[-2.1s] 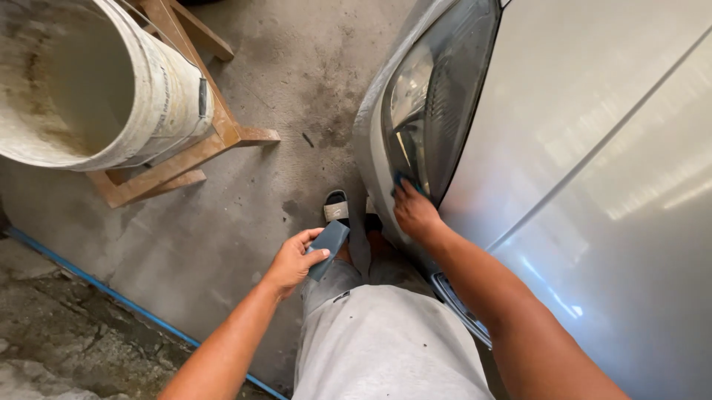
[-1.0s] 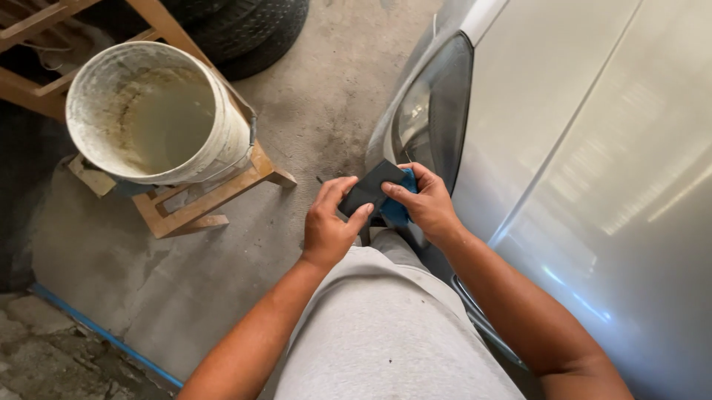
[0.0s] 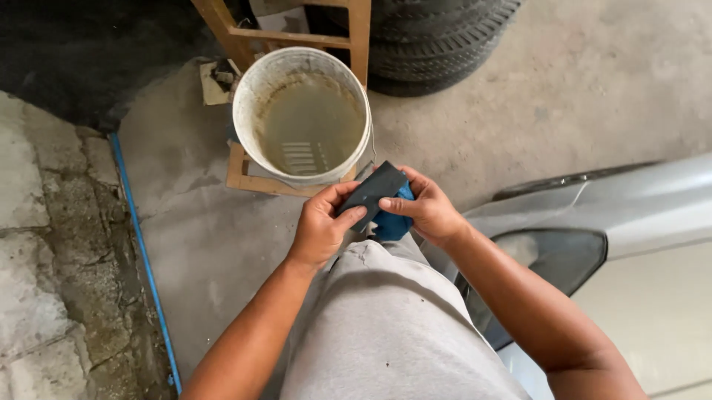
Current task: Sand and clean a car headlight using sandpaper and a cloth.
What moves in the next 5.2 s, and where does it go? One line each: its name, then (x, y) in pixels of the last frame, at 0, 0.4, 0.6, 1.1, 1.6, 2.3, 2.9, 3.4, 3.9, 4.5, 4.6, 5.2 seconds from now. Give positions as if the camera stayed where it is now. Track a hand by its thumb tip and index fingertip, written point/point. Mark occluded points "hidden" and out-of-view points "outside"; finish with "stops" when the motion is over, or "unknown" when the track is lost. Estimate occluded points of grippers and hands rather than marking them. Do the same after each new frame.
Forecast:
folded dark gray sandpaper: (373, 194) (379, 165) (388, 155) (367, 126) (298, 113) (289, 111) (280, 109) (277, 109) (277, 119) (273, 113) stops
blue cloth: (394, 216) (407, 178) (418, 170) (393, 145) (317, 130) (300, 133) (300, 121) (300, 119) (297, 133) (294, 133) (293, 131) (298, 129)
left hand: (363, 210)/(362, 186) (370, 180)/(368, 160) (379, 169)/(377, 144) (364, 147)/(357, 126) (297, 132)/(288, 113) (278, 115)/(280, 110) (278, 122)/(274, 113) (272, 120)/(270, 109) (262, 110)/(271, 112) (268, 99)/(264, 101) (266, 98)/(262, 99) (263, 99)/(256, 98)
right hand: (384, 200)/(378, 172) (392, 170)/(390, 157) (407, 158)/(405, 144) (373, 139)/(382, 130) (298, 125)/(308, 119) (290, 112)/(298, 112) (278, 119)/(290, 111) (281, 117)/(291, 106) (283, 125)/(290, 117) (280, 120)/(289, 113) (279, 117)/(287, 108) (282, 115)/(292, 110)

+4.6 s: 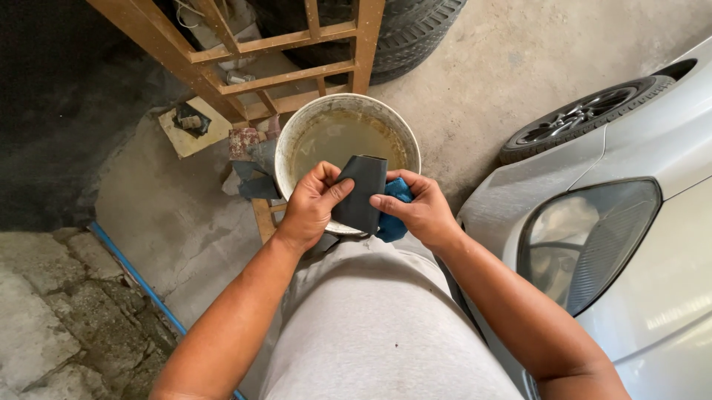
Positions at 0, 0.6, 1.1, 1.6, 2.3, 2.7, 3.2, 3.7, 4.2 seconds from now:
folded dark gray sandpaper: (360, 193) (360, 191) (359, 191) (367, 175) (354, 172) stops
blue cloth: (394, 208) (396, 203) (388, 215) (381, 205) (386, 192) (385, 188) (380, 205) (379, 191) (389, 192)
left hand: (347, 181)/(342, 183) (346, 183)/(337, 185) (348, 183)/(332, 168) (356, 188)/(354, 170) (345, 179)/(347, 168) (357, 189)/(350, 173) (345, 184)/(350, 166) (359, 187)/(363, 170) (342, 176)/(346, 169)
right hand: (376, 200)/(374, 184) (374, 195)/(380, 185) (374, 198)/(365, 184) (367, 186)/(363, 175) (368, 183)/(368, 171) (365, 184)/(368, 179) (373, 179)/(369, 175) (365, 181)/(362, 177) (380, 176)/(381, 173)

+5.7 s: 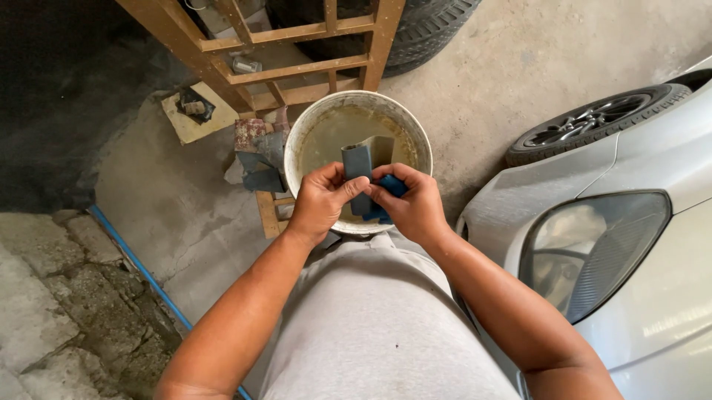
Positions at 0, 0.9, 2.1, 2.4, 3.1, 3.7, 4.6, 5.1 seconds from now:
folded dark gray sandpaper: (362, 169) (364, 174) (363, 168) (356, 169) (384, 171) (535, 201) (641, 298) (621, 251)
blue cloth: (386, 194) (391, 205) (390, 202) (387, 206) (405, 207) (494, 239) (633, 248) (654, 256)
left hand: (363, 181)/(363, 178) (362, 182)/(364, 176) (364, 177)/(366, 174) (358, 175)/(361, 170) (382, 171)/(389, 171) (489, 237)/(477, 241) (612, 281)/(630, 263) (615, 253)/(611, 244)
right hand: (368, 188)/(375, 181) (375, 185)/(375, 182) (372, 197)/(375, 183) (372, 212)/(367, 178) (390, 191)/(395, 184) (529, 209)/(527, 212) (639, 302)/(637, 302) (624, 261)/(622, 259)

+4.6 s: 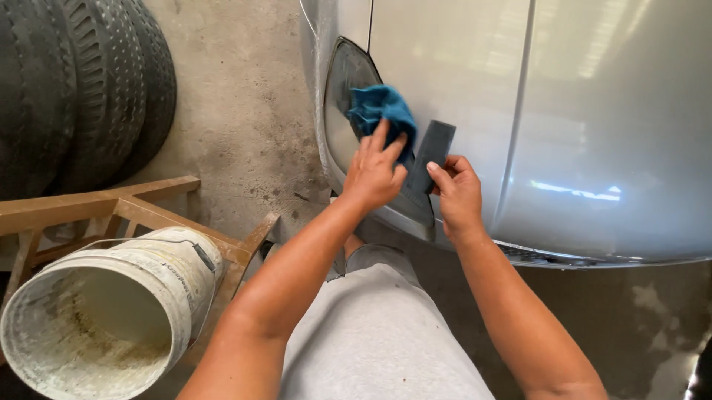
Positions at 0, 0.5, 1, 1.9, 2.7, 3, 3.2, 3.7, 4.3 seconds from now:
folded dark gray sandpaper: (432, 156) (366, 141) (309, 152) (397, 153) (707, 328) outside outside outside outside
blue cloth: (383, 117) (391, 115) (350, 57) (417, 156) outside outside outside outside outside
left hand: (399, 165)/(398, 129) (367, 145)/(356, 141) (310, 154)/(300, 148) (397, 155)/(392, 144) (705, 332)/(710, 318) outside outside outside outside
right hand: (431, 164)/(435, 160) (370, 153)/(372, 149) (328, 108)/(325, 70) (431, 149)/(428, 137) outside outside outside outside outside

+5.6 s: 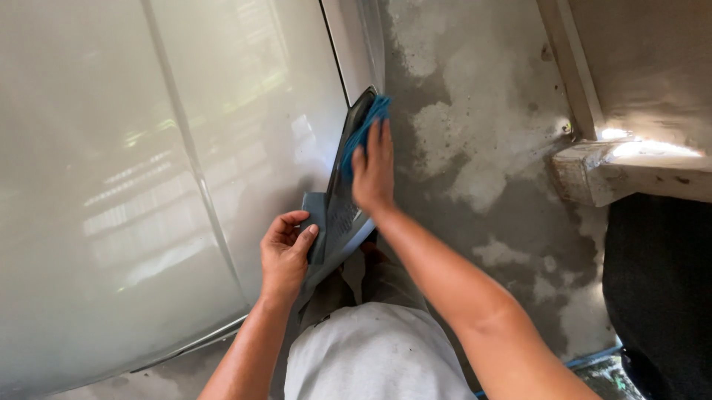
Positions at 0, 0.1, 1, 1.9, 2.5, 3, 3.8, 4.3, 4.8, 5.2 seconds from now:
folded dark gray sandpaper: (315, 226) (320, 222) (321, 224) (298, 246) hidden hidden (350, 194) (370, 122) (369, 114) (348, 169)
blue cloth: (363, 133) (363, 161) (367, 109) (330, 213) (368, 183) (352, 180) (306, 161) (306, 138) (302, 130) (301, 128)
left hand: (315, 226)/(308, 216) (320, 223)/(313, 213) (322, 228)/(314, 217) (297, 250)/(291, 237) (345, 204)/(356, 181) (343, 212)/(343, 178) (311, 197)/(310, 166) (321, 179)/(320, 136) (319, 171)/(312, 125) (320, 173)/(313, 127)
right hand: (357, 149)/(376, 119) (349, 185)/(359, 155) (349, 138)/(372, 109) (336, 234)/(329, 216) (370, 186)/(369, 168) (367, 180)/(366, 161) (340, 194)/(349, 182) (368, 142)/(368, 125) (372, 130)/(368, 112) (357, 191)/(347, 175)

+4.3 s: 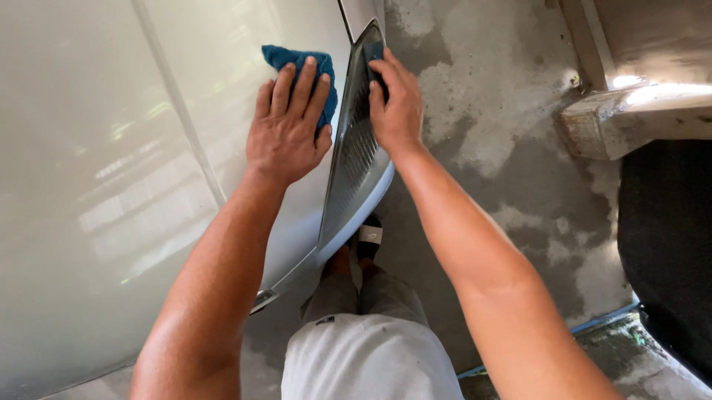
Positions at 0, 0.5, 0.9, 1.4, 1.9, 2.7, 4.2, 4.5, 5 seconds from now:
folded dark gray sandpaper: (376, 60) (374, 50) (355, 118) (345, 147) (349, 155) (388, 69) (373, 52) (343, 185) (363, 170)
blue cloth: (306, 80) (300, 70) stops
left hand: (326, 129)/(321, 77) (323, 120)/(311, 64) stops
right hand: (374, 84)/(374, 63) (378, 70)/(373, 47) (367, 142)/(355, 123) (364, 170)/(346, 154) (367, 169)/(353, 155) (393, 87)/(392, 64) (370, 91)/(357, 52) (356, 199)/(334, 183) (370, 184)/(360, 160)

